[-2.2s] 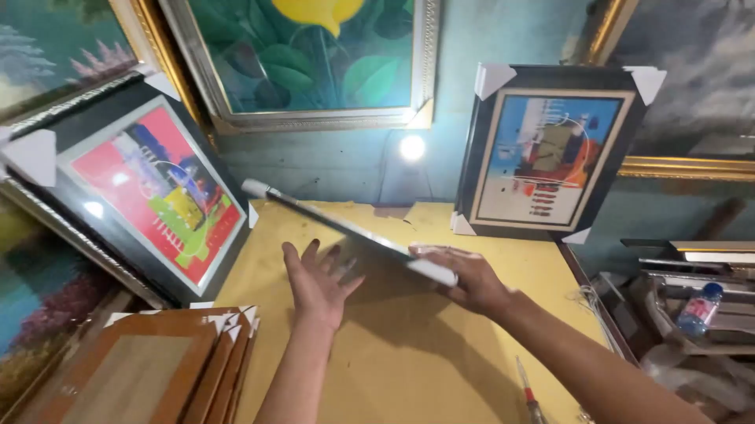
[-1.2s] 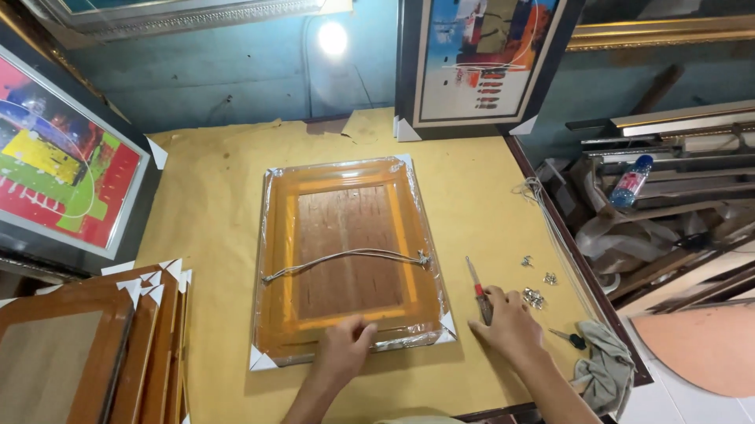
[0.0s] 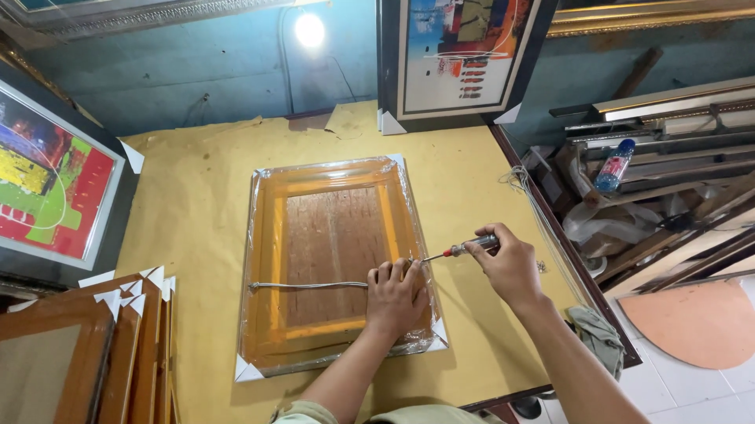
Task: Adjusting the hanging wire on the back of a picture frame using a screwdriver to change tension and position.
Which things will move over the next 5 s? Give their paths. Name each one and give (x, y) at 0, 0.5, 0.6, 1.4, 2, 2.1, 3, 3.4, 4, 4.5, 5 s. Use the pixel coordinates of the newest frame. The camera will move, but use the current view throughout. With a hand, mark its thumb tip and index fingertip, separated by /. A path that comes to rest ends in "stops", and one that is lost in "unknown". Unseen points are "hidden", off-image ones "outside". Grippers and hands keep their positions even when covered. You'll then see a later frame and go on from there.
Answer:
screwdriver with red collar: (464, 249) (448, 242) (446, 241) (438, 239) (438, 235) (439, 237) (439, 241) (434, 245) (440, 240) (439, 237) (432, 240)
left hand: (422, 293)/(418, 265) (423, 292)/(417, 264) (422, 293)/(417, 264) (424, 288)/(424, 280) (426, 288)/(426, 283) (424, 290)/(419, 288) (424, 295)/(419, 270) stops
right hand: (468, 241)/(478, 232) (448, 226)/(464, 233) (444, 226)/(459, 228) (432, 218)/(464, 225) (442, 235)/(446, 224) (431, 221)/(445, 216) (424, 221)/(458, 229) (441, 241)/(437, 243) (437, 219)/(448, 220) (454, 239)/(419, 233) (437, 237)/(429, 225)

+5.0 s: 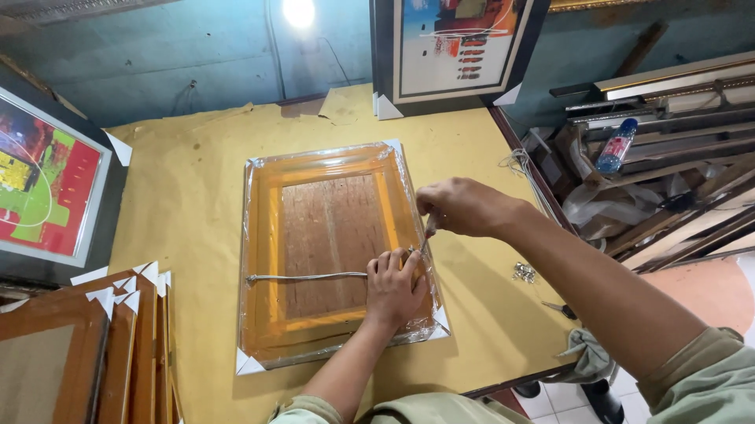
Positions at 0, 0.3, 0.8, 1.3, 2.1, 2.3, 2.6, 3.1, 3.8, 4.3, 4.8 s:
screwdriver with red collar: (431, 227) (437, 222) (431, 231) (435, 227) (432, 228) (431, 228) (439, 231) (452, 234) (444, 260) (456, 268) (456, 268)
white hanging wire with metal hanger: (334, 276) (334, 276) (332, 274) (332, 275) (332, 275) (333, 276) (336, 276) (335, 275) (336, 273) (344, 270) (351, 264)
left hand: (421, 281)/(417, 255) (421, 281)/(417, 255) (420, 280)/(415, 250) (420, 281)/(412, 261) (420, 277)/(423, 266) (424, 276)/(424, 267) (423, 280)/(419, 257) (422, 281)/(418, 256) (422, 275)/(421, 252) (424, 274)/(423, 246) (426, 266)/(419, 253)
right hand: (436, 223)/(427, 211) (458, 221)/(420, 197) (442, 229)/(430, 222) (430, 206)/(437, 209) (429, 216)/(437, 215) (442, 221)/(431, 220) (435, 234)/(441, 195) (452, 235)/(451, 219) (440, 277)/(454, 271) (427, 246)/(426, 242) (432, 251)/(433, 250)

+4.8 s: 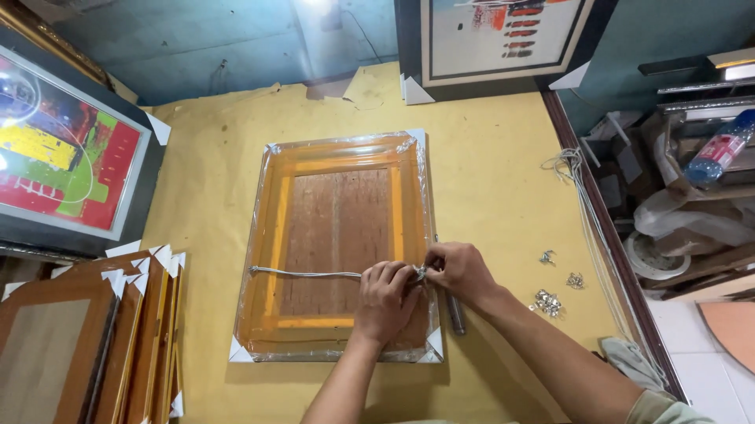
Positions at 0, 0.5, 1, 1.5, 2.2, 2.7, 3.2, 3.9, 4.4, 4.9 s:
plastic-wrapped picture frame: (337, 244) (337, 244) (337, 244) (337, 244) (296, 268) (223, 294) stops
screwdriver with red collar: (452, 303) (452, 303) (452, 303) (446, 287) (337, 287) (287, 280) (271, 284) (249, 286) (228, 278) (216, 280)
white hanging wire with metal hanger: (337, 274) (336, 275) (338, 273) (334, 278) (334, 278) (324, 289) (326, 288) stops
left hand: (418, 287)/(413, 271) (411, 282)/(406, 283) (414, 283)/(407, 282) (276, 294)/(234, 282) (266, 312)/(238, 291) (277, 311)/(263, 290) (275, 311)/(262, 288) (275, 312)/(262, 289) stops
right hand: (431, 269)/(431, 268) (523, 249)/(523, 239) (580, 254)/(578, 238) (435, 327)/(453, 297) (362, 306)/(360, 311) (301, 283)/(309, 284) (282, 283)/(292, 288) (249, 277)/(273, 292) (233, 275)/(231, 268) (192, 272)/(230, 266)

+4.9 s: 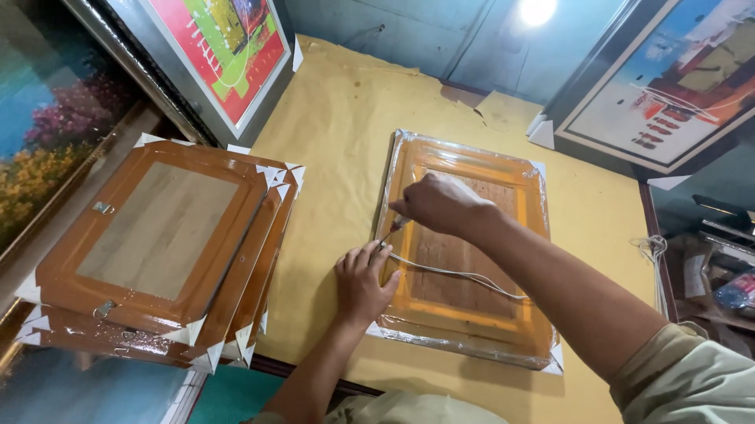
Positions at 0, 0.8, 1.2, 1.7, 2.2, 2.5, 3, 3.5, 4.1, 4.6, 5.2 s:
right hand: (390, 208)/(413, 217) (413, 215)/(416, 209) (416, 217)/(400, 237) (403, 216)/(406, 213) (397, 240)/(375, 168) (393, 198)/(395, 197) (413, 228)/(382, 199) (416, 215)/(406, 212) (412, 212)/(396, 210) (388, 221)/(394, 197) (415, 228)/(409, 216)

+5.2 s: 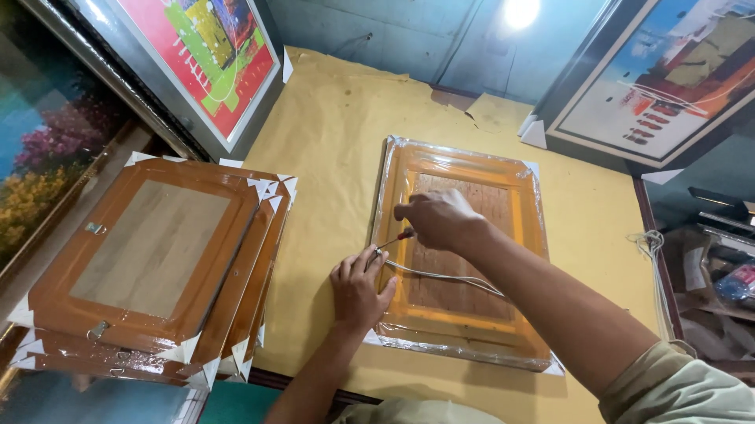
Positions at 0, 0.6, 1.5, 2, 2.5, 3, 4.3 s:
screwdriver with red collar: (406, 234) (450, 261) (453, 262) (455, 264) (498, 298) (592, 348) (680, 319)
left hand: (392, 282)/(385, 256) (378, 251)/(381, 248) (372, 231)/(371, 245) (380, 248)/(380, 247) (453, 289)/(453, 305) (553, 338)/(551, 352) (554, 321)/(554, 317)
right hand: (410, 234)/(404, 222) (449, 276)/(449, 267) (451, 276)/(450, 269) (453, 278)/(451, 270) (474, 302)/(468, 298) (570, 347)/(562, 347) (674, 324)/(666, 322)

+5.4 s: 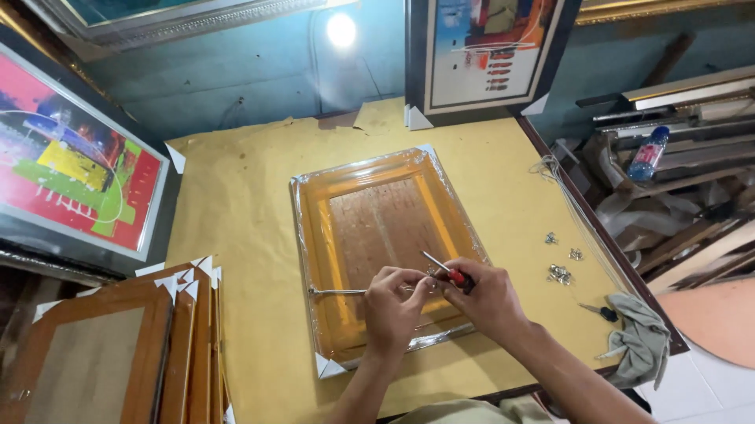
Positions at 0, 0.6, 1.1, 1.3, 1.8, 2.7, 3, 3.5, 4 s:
screwdriver with red collar: (454, 276) (442, 274) (441, 272) (447, 265) (460, 258) (444, 262) (462, 255) (465, 253) (455, 258)
left hand: (429, 279)/(428, 281) (421, 281)/(424, 279) (419, 282)/(419, 283) (417, 280)/(419, 280) (410, 283)/(413, 279) (416, 280)/(417, 273) (407, 278)/(405, 267) (422, 269)/(420, 267) (425, 281)/(419, 280)
right hand: (439, 289)/(438, 274) (426, 283)/(426, 276) (421, 284)/(422, 276) (429, 271)/(427, 274) (436, 270)/(439, 261) (425, 275)/(418, 267) (437, 262)/(431, 264) (434, 260)/(435, 260) (429, 267)/(428, 271)

